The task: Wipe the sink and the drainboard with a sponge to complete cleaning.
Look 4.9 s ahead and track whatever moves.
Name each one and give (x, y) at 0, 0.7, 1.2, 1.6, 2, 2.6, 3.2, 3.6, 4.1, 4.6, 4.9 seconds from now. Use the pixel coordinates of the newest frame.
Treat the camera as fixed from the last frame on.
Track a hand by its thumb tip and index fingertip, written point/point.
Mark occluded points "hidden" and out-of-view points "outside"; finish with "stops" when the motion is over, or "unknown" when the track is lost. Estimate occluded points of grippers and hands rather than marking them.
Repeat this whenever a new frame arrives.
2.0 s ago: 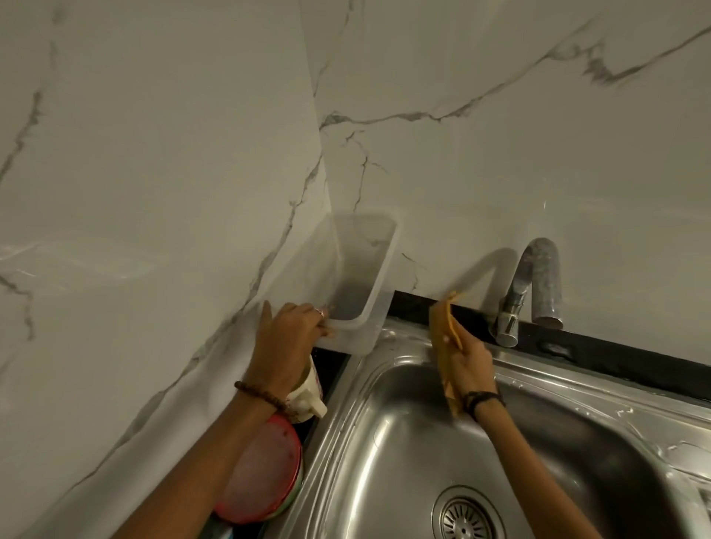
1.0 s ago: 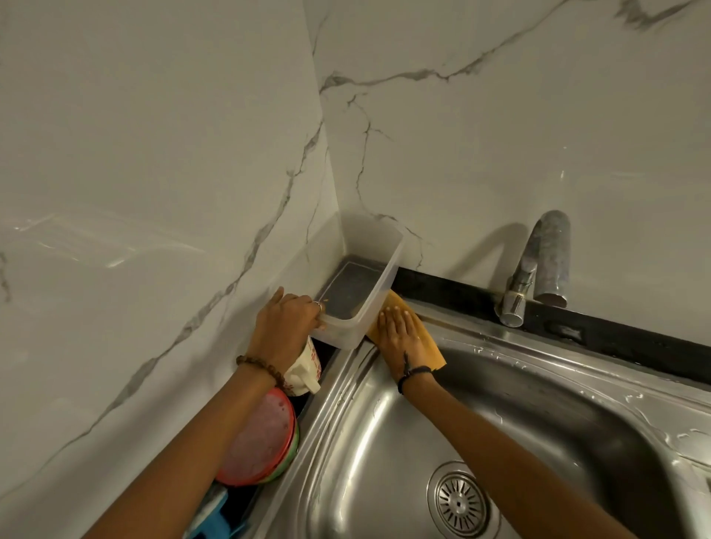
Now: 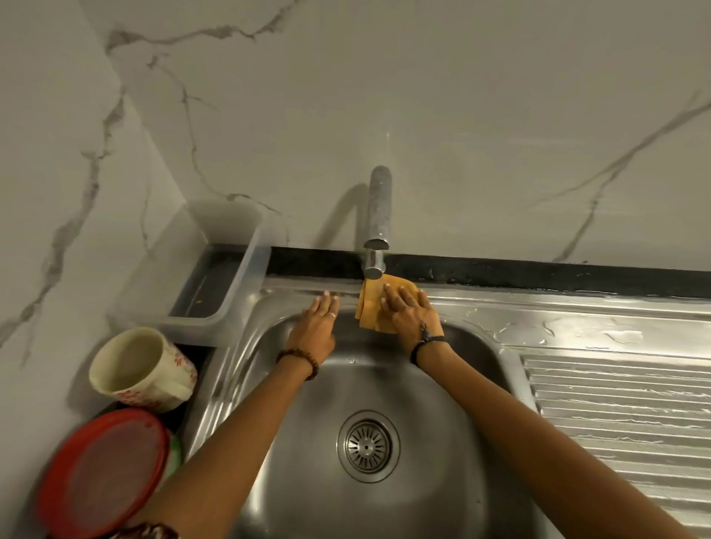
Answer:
yellow sponge cloth: (386, 304) (501, 311) (661, 320) outside outside outside outside outside outside outside outside
left hand: (326, 326)/(335, 288) (382, 326)/(362, 291) (661, 401)/(595, 333) (668, 410)/(597, 335) (663, 409)/(596, 334) outside/(708, 407) outside (649, 534)/(608, 445) (530, 527)/(510, 498) (528, 482)/(514, 453) (635, 440)/(600, 398)
right hand: (396, 325)/(380, 286) (510, 329)/(491, 297) (668, 335)/(641, 307) outside outside outside outside outside outside outside outside

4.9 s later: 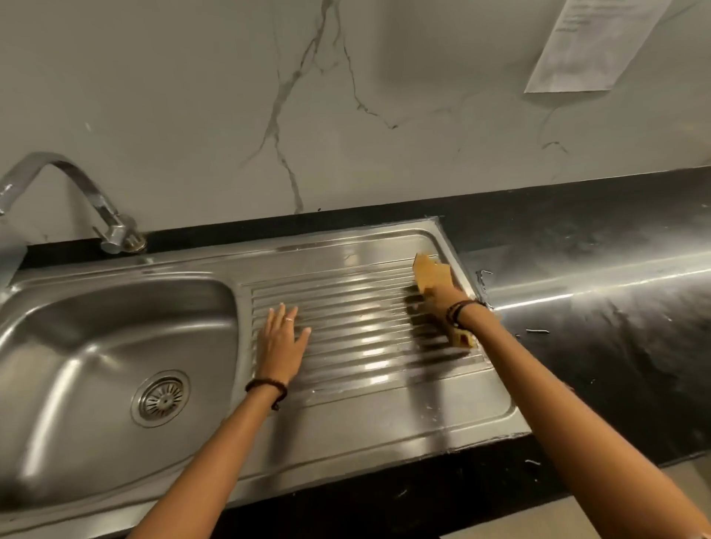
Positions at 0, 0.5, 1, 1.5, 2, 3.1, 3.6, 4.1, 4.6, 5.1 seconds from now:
yellow sponge cloth: (440, 296) (421, 275) (396, 253) (260, 284) (283, 301) (426, 320) (259, 364) (433, 350) (414, 385) (236, 420)
left hand: (305, 325)/(291, 303) (288, 327)/(257, 311) (288, 328)/(253, 311) (264, 346)/(229, 335) (293, 362)/(253, 343) (251, 387)/(224, 372) (214, 419)/(217, 448) (209, 421)/(216, 454) (209, 422)/(216, 455) (188, 429)/(195, 447)
right hand: (417, 301)/(424, 291) (398, 271)/(431, 256) (373, 252)/(390, 233) (235, 292)/(239, 264) (278, 302)/(267, 288) (404, 308)/(418, 288) (231, 383)/(227, 355) (423, 349)/(425, 319) (390, 381)/(408, 359) (223, 400)/(237, 388)

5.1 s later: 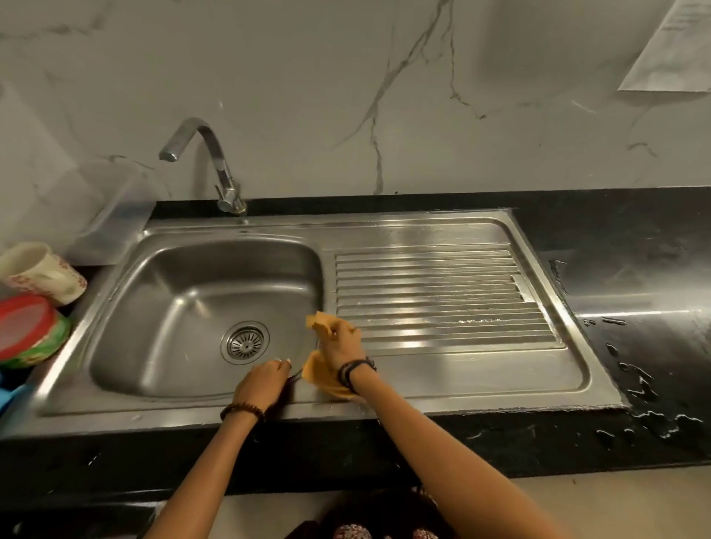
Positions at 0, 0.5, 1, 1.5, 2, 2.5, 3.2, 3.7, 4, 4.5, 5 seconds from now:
yellow sponge cloth: (327, 356) (345, 362) (282, 313) (226, 267) (207, 268) (266, 265) (384, 259) (370, 263) (335, 247) (377, 246) (492, 242)
left hand: (286, 358)/(287, 376) (261, 358)/(267, 358) (237, 348)/(238, 340) (200, 332)/(175, 302) (191, 334)/(165, 302) (237, 323)/(214, 294) (321, 295)/(303, 279) (323, 298)/(325, 307) (324, 295)/(326, 301) (347, 287)/(327, 276) (437, 292)/(425, 274)
right hand: (319, 336)/(327, 330) (326, 383)/(332, 340) (273, 326)/(278, 315) (223, 272)/(226, 274) (209, 274)/(209, 272) (265, 241)/(260, 259) (383, 212)/(384, 221) (341, 258)/(363, 237) (315, 245)/(324, 223) (372, 243)/(370, 227) (486, 233)/(495, 223)

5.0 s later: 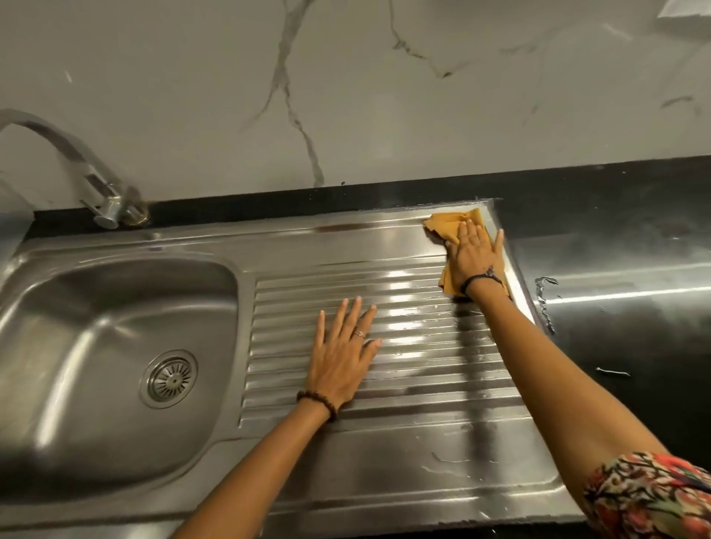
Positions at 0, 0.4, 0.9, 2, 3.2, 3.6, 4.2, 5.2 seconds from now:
yellow sponge cloth: (463, 249) (492, 338) (475, 284) (361, 308) (293, 356) (483, 339) (346, 364) (477, 384)
left hand: (377, 337)/(369, 305) (377, 335)/(367, 309) (372, 344)/(362, 305) (235, 390)/(224, 378) (233, 388)/(222, 361) (260, 389)/(252, 357) (230, 391)/(215, 362) (225, 395)/(226, 381)
right hand: (455, 240)/(469, 222) (473, 317)/(495, 302) (456, 269)/(479, 253) (345, 306)/(350, 278) (269, 358)/(275, 327) (462, 323)/(466, 305) (308, 360)/(334, 327) (447, 370)/(467, 339)

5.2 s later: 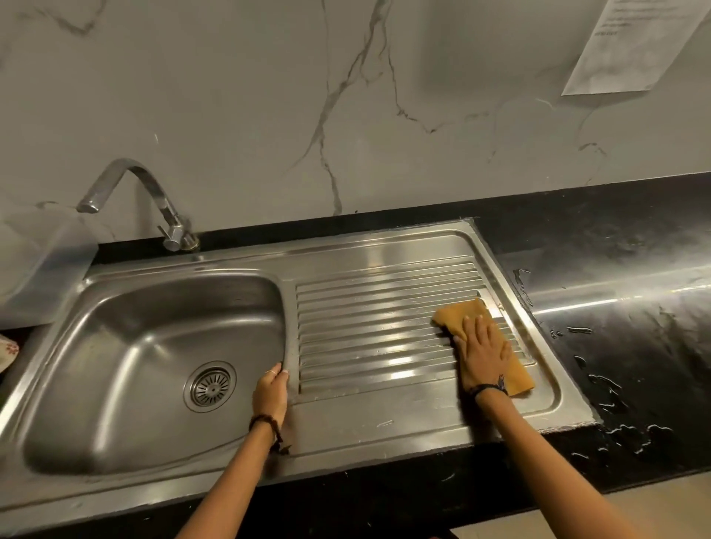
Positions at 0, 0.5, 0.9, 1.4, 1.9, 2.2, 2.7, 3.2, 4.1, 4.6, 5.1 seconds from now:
yellow sponge cloth: (482, 345) (308, 352) (311, 395) (447, 365) (474, 375) (398, 385) (517, 359) (466, 400) (157, 487) (269, 461) (168, 499)
left hand: (283, 373)/(279, 366) (269, 405)/(276, 399) (254, 410)/(256, 390) (340, 395)/(313, 359) (340, 397)/(314, 359) (340, 393)/(314, 361) (341, 391)/(312, 362) (290, 433)/(261, 415) (91, 518)/(57, 500) (80, 526)/(36, 515) outside
right hand: (458, 335)/(469, 314) (281, 368)/(280, 340) (296, 417)/(288, 375) (436, 359)/(441, 334) (450, 367)/(463, 347) (391, 392)/(388, 361) (518, 373)/(520, 339) (459, 413)/(461, 381) (140, 488)/(125, 469) (270, 471)/(255, 450) (139, 510)/(127, 478)

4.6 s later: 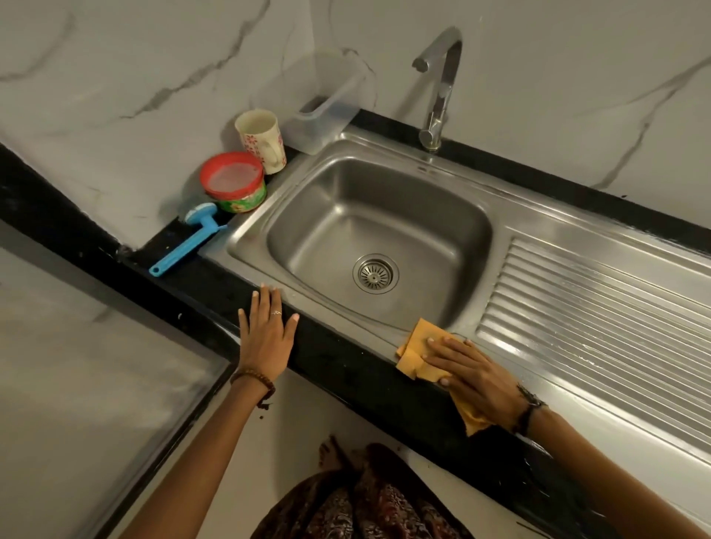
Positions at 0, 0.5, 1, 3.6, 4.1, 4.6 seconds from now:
yellow sponge cloth: (440, 369) (357, 338) (261, 270) hidden hidden (281, 270)
left hand: (291, 311)/(271, 284) (267, 309)/(247, 283) (220, 266)/(213, 250) unknown
right hand: (446, 378)/(424, 351) (345, 331)/(331, 302) (246, 267)/(239, 250) unknown

